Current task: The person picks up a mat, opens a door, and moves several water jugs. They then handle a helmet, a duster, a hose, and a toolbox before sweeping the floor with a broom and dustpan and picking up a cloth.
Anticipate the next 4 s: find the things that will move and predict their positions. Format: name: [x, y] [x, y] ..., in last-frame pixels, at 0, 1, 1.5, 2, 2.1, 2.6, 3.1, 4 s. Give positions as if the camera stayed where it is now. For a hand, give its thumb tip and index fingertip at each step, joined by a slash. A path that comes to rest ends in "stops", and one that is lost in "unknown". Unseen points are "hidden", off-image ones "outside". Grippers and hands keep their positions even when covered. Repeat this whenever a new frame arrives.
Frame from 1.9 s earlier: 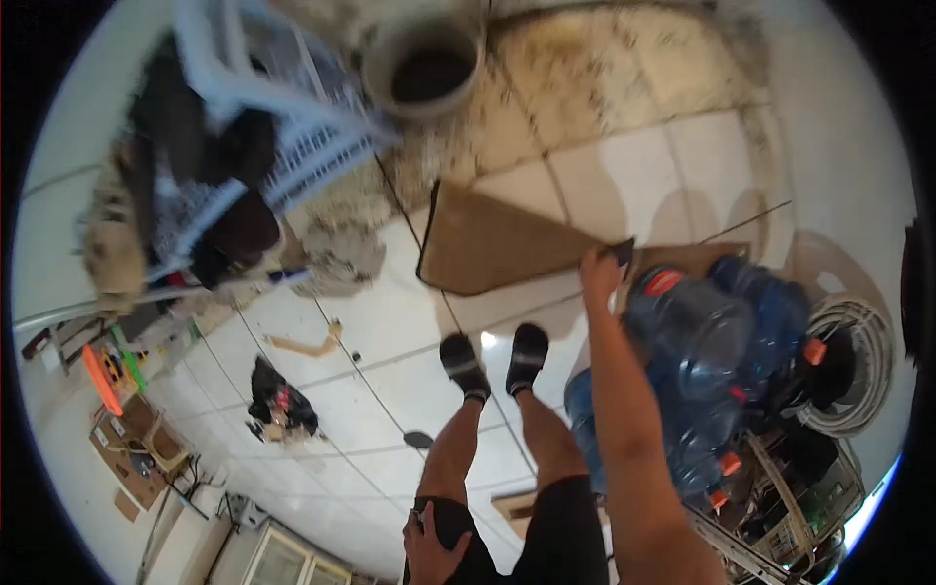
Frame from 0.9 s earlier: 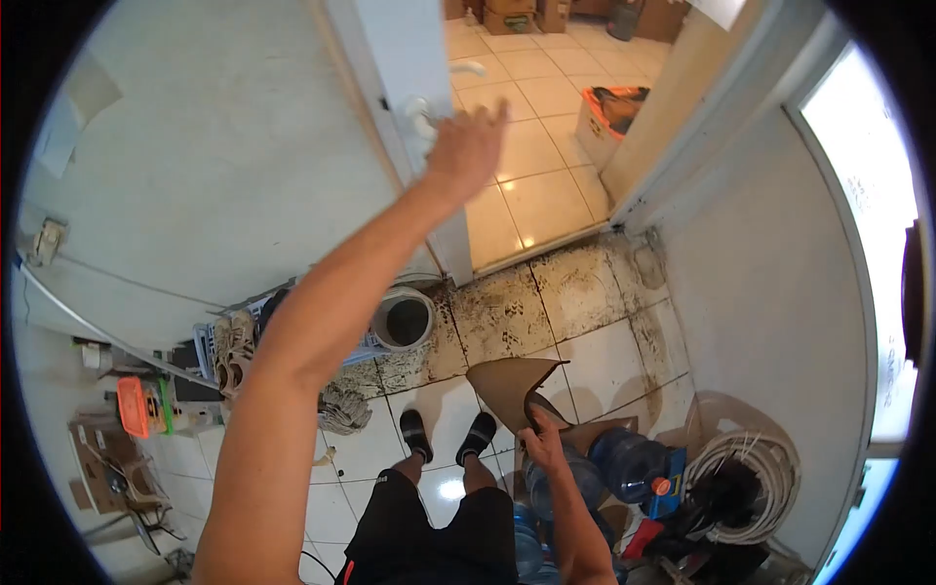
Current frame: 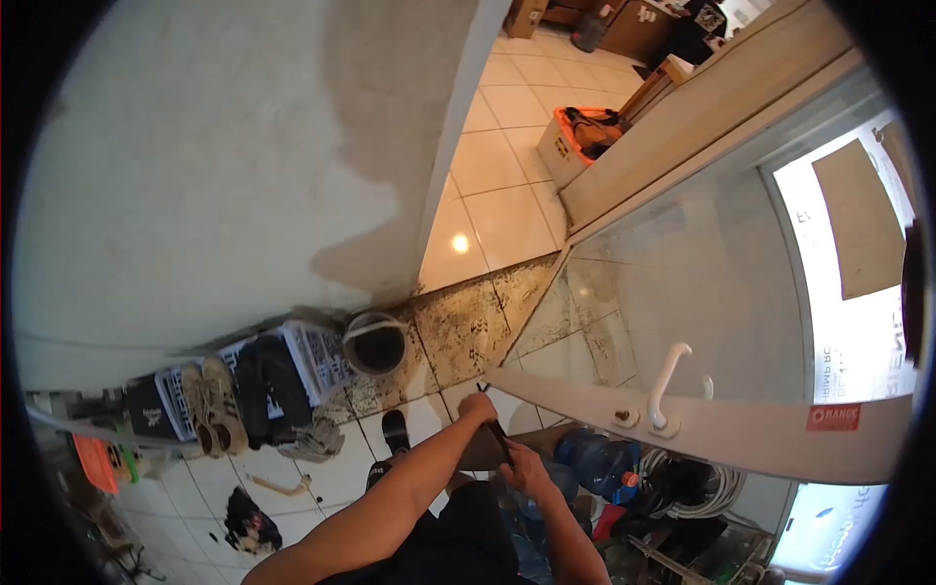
dark patterned doormat with tan backing: [483, 446] [529, 207] [493, 216] stops
white-framed glass door: [717, 278] [717, 278] [717, 278] [717, 278] [717, 278] [775, 301] [796, 324] [726, 168]
left hand: [489, 416]/[480, 410] [545, 158]/[542, 161] [442, 262]/[435, 267] [381, 410]/[376, 407] [369, 422]/[365, 424] [419, 451]/[418, 448] [620, 417]/[616, 404] [589, 327]/[578, 274]
right hand: [504, 465]/[502, 448] [588, 202]/[588, 196] [527, 321]/[526, 323] [768, 430]/[776, 430] [784, 404]/[796, 404] [775, 384]/[784, 382] [738, 480]/[741, 476] [577, 328]/[587, 330]

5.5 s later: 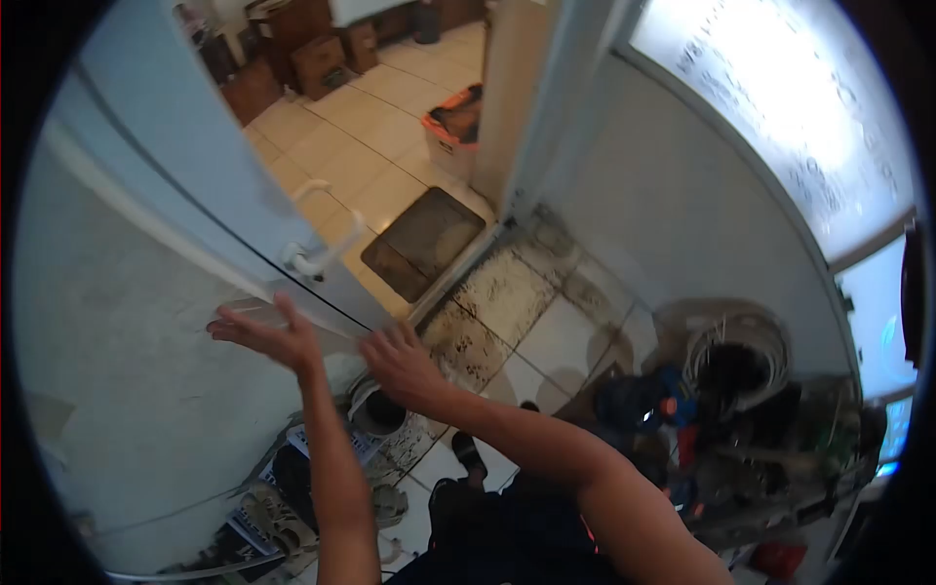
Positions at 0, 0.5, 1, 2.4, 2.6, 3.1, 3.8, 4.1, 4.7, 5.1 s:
black motorcycle helmet: [736, 369] [736, 369] [736, 369] [736, 369] [736, 369] [736, 369] [742, 367] [745, 387] [736, 446] [717, 434]
left hand: [286, 295]/[229, 316] [405, 496]/[395, 492] [679, 403]/[686, 379] [745, 287]/[734, 290] [750, 277]/[740, 278] [741, 287]/[732, 284] [738, 289]/[729, 283] [732, 280]/[724, 275] [752, 301]/[747, 300] [738, 300]/[732, 298]
right hand: [389, 367]/[383, 347] [648, 540]/[646, 542] [636, 361]/[619, 353] [630, 407]/[624, 408] [717, 377]/[713, 378] [746, 363]/[739, 368] [757, 367]/[747, 375] [760, 391]/[750, 395] [762, 440]/[748, 451] [748, 434]/[730, 443]

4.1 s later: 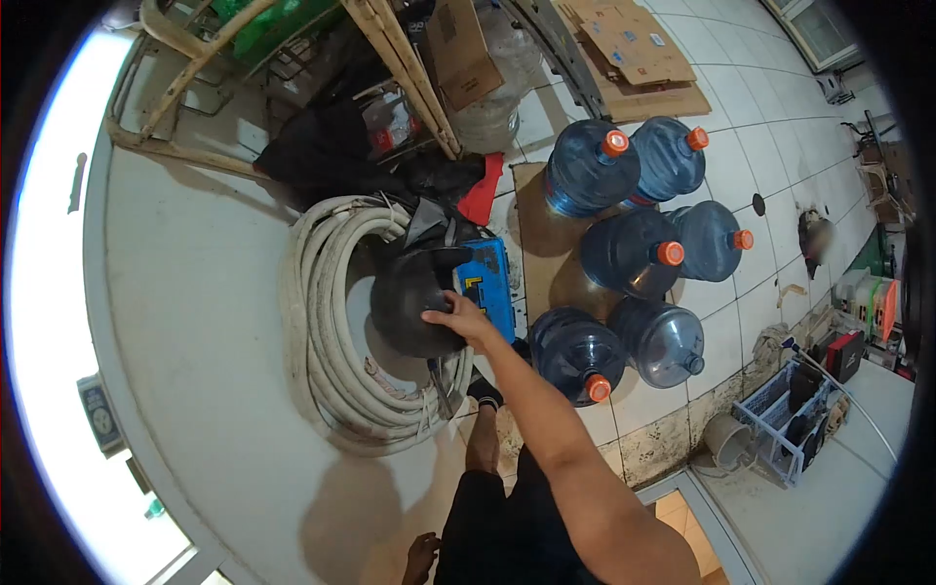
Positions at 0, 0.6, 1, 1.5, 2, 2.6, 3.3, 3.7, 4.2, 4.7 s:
black motorcycle helmet: [418, 301] [653, 350] [707, 458] [675, 520] [678, 500] [677, 475] [684, 443] [692, 449] [700, 472] [703, 482]
blue microfiber duster: [439, 380] [439, 380] [439, 380] [439, 380] [439, 380] [411, 319] [434, 289] [458, 299] [518, 268] [431, 234]
dark cloth bag with straps: [434, 231] [434, 231] [434, 231] [434, 231] [434, 231] [421, 270] [487, 260] [523, 300] [564, 263] [445, 315]
left hand: [432, 538]/[432, 534] [407, 514]/[412, 511] [410, 496]/[411, 489] [456, 500]/[452, 493] [486, 401]/[473, 394] [425, 322]/[420, 336] [490, 304]/[479, 312] [525, 313]/[508, 319] [555, 299]/[549, 299] [374, 356]/[354, 373]
right hand: [425, 316]/[433, 298] [684, 406]/[688, 372] [737, 512]/[739, 483] [703, 536]/[700, 524] [701, 513]/[695, 507] [702, 487]/[696, 485] [712, 446]/[706, 441] [720, 458]/[711, 453] [722, 491]/[722, 480] [728, 504]/[726, 495]

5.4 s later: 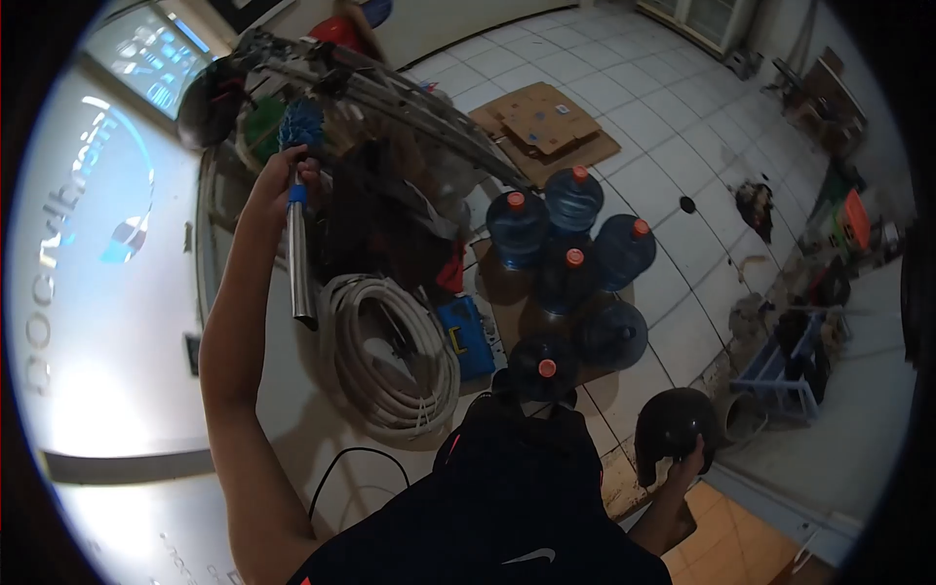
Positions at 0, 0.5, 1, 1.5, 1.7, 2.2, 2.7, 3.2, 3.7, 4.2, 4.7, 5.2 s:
black motorcycle helmet: [676, 431] [711, 452] [735, 454] [765, 411] [777, 377] [821, 296] [821, 216] [787, 113] [770, 93] [712, 16] outside outside
blue microfiber duster: [300, 143] [550, 145] [608, 139] outside outside [673, 53] [655, 26] [634, 2] outside outside outside outside
dark cloth bag with straps: [366, 227] [497, 225] [527, 256] [531, 182] [567, 171] [641, 146] [662, 104] [671, 63] [643, 22] outside outside outside
left hand: [305, 145]/[305, 154] [455, 178]/[455, 172] [511, 192]/[522, 179] [535, 90]/[535, 85] [593, 77]/[584, 76] [647, 75]/[639, 70] [663, 56]/[657, 56] [656, 28]/[656, 28] [630, 2]/[629, 3] outside outside outside
right hand: [702, 436]/[697, 434] [729, 463]/[728, 460] [752, 458]/[752, 458] [785, 413]/[782, 412] [802, 376]/[798, 374] [844, 292]/[840, 293] [840, 201]/[836, 204] [812, 112]/[808, 113] [784, 81]/[781, 83] [725, 11]/[722, 13] outside outside

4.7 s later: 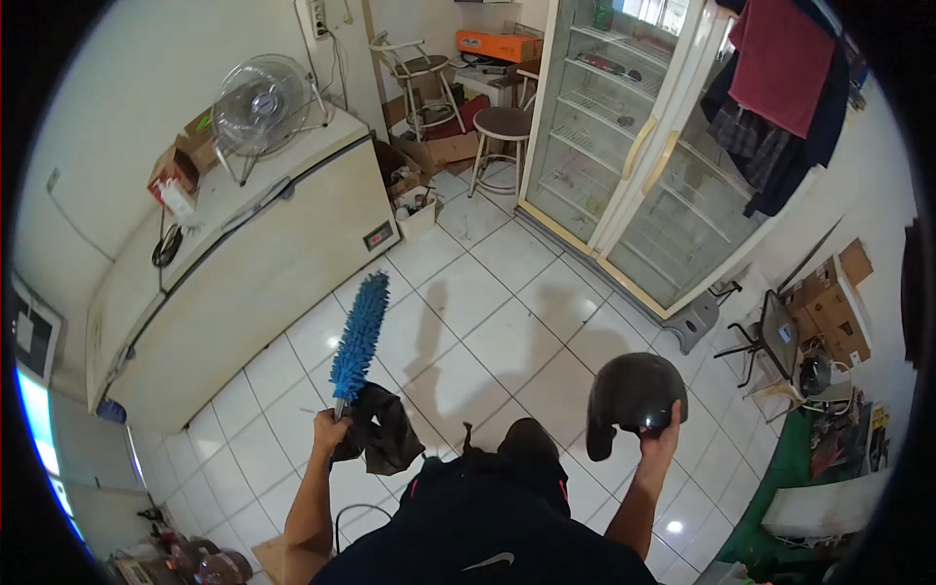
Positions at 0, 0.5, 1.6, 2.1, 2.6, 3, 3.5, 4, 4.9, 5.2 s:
black motorcycle helmet: [636, 399] [577, 216] [456, 24] [407, 43] [409, 52] stops
blue microfiber duster: [357, 351] [405, 190] [404, 87] [401, 81] [400, 85] [389, 85] [391, 66] [378, 112] [381, 129] [375, 114]
dark cloth bag with straps: [380, 429] [411, 252] [408, 118] [403, 104] [406, 107] [404, 112] [400, 107] [431, 115] [379, 60] [398, 79]
left hand: [346, 420]/[340, 425] [386, 231]/[381, 235] [396, 99]/[392, 101] [392, 86]/[390, 88] [393, 89]/[391, 91] [394, 94]/[392, 97] [401, 73]/[398, 76] [387, 116]/[388, 123] [396, 128]/[403, 134] [390, 117]/[394, 124]
right hand: [677, 401]/[667, 396] [598, 192]/[591, 197] [469, 12]/[468, 18] [423, 25]/[419, 30] [427, 30]/[429, 38] [429, 91]/[430, 92] [403, 108]/[408, 102] [434, 98]/[433, 97] [387, 42]/[384, 39] [403, 62]/[400, 62]

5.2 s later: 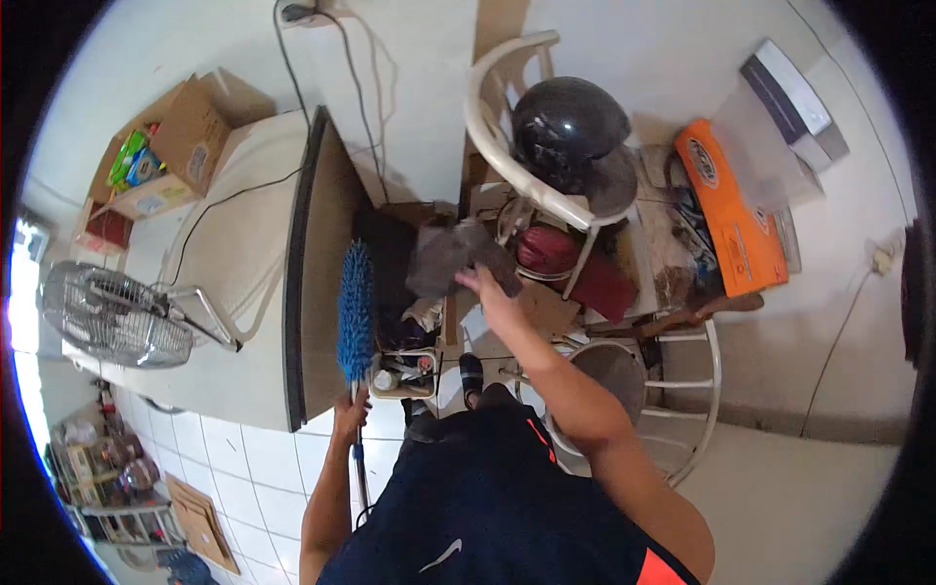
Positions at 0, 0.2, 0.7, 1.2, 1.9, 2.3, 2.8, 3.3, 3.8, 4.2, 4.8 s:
blue microfiber duster: [355, 329] [383, 292] [466, 294] [483, 295] [387, 311] [406, 345] [459, 301] [491, 279] [480, 181] [471, 196] hidden
dark cloth bag with straps: [458, 260] [445, 313] [481, 367] [484, 371] [545, 299] [532, 249] [546, 243] [546, 243] [546, 243] [546, 243] hidden
left hand: [364, 390]/[367, 402] [393, 334]/[405, 344] [455, 355]/[459, 354] [462, 340]/[471, 356] [376, 366]/[379, 382] [400, 396]/[403, 408] [451, 352]/[446, 346] [495, 328]/[494, 334] [401, 387]/[404, 394] [403, 505]/[413, 512] [409, 543]/[417, 542]
right hand: [472, 267]/[473, 247] [466, 325]/[460, 321] [525, 365]/[527, 367] [470, 375]/[478, 360] [542, 342]/[559, 338] [534, 254]/[552, 249] [498, 327]/[498, 318] [472, 399]/[476, 396] [500, 189]/[494, 196] [469, 220]/[470, 216] [433, 370]/[434, 366]

